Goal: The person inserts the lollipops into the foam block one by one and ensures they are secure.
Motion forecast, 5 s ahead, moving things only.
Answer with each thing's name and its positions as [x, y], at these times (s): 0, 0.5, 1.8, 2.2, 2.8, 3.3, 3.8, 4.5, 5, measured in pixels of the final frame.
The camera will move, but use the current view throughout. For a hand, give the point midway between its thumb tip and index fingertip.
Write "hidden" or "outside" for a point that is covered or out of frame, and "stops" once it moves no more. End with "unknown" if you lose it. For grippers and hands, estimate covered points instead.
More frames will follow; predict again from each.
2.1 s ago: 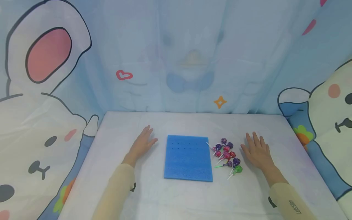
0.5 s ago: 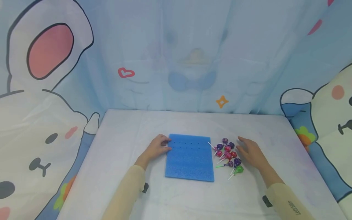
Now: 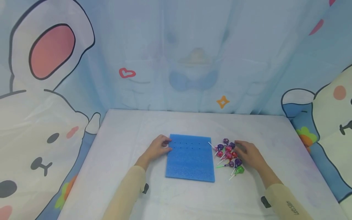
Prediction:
purple lollipop with white stick: [232, 145] [232, 145] [233, 139] [230, 136] [218, 131] [204, 130] [194, 131] [181, 133] [179, 133]
right hand: [243, 144] [240, 144] [241, 137] [239, 135] [227, 131] [214, 130] [203, 130] [191, 132] [189, 132]

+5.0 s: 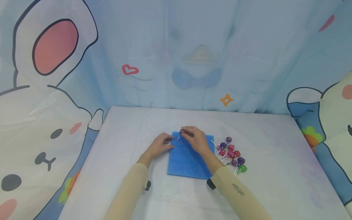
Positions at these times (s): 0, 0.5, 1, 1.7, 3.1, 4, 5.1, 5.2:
right hand: [191, 130] [188, 130] [187, 131] [187, 132] [190, 130] [214, 127] [239, 131] [240, 132]

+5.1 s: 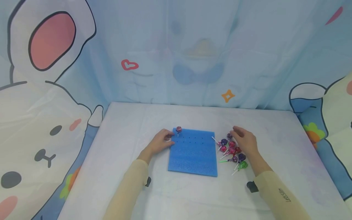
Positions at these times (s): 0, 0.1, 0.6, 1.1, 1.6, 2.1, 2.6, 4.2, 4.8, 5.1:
purple lollipop with green stick: [229, 136] [229, 136] [229, 136] [229, 136] [229, 136] [229, 136] [229, 133] [214, 122] [202, 123] [202, 123]
right hand: [240, 128] [241, 129] [240, 131] [238, 132] [238, 133] [238, 134] [238, 131] [222, 120] [211, 122] [210, 123]

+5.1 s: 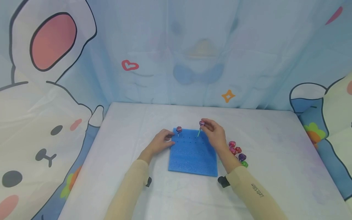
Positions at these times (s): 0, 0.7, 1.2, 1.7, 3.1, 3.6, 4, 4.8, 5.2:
purple lollipop with green stick: [202, 123] [189, 126] [187, 128] stops
right hand: [210, 123] [198, 126] [196, 127] [195, 128] [194, 130] [198, 129] [209, 129] [238, 137] [253, 146]

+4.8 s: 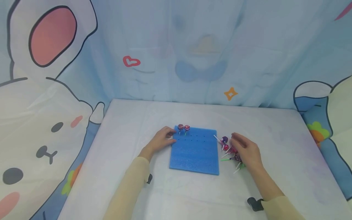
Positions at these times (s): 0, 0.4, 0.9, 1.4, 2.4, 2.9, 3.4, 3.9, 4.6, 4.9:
green lollipop: [243, 164] [243, 164] [243, 164] [245, 163] [247, 162] [243, 145] [224, 131] [210, 125] [201, 123] [196, 123]
right hand: [241, 135] [255, 145] [259, 157] [256, 159] [256, 158] [251, 141] [232, 128] [218, 123] [209, 121] [205, 121]

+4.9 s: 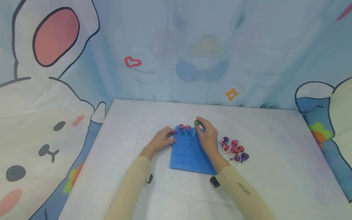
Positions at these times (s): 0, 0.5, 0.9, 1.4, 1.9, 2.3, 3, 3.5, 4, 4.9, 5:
right hand: [206, 121] [203, 121] [202, 123] [203, 125] [201, 128] [201, 127] [221, 128] [239, 133] [255, 142] [256, 150] [255, 150]

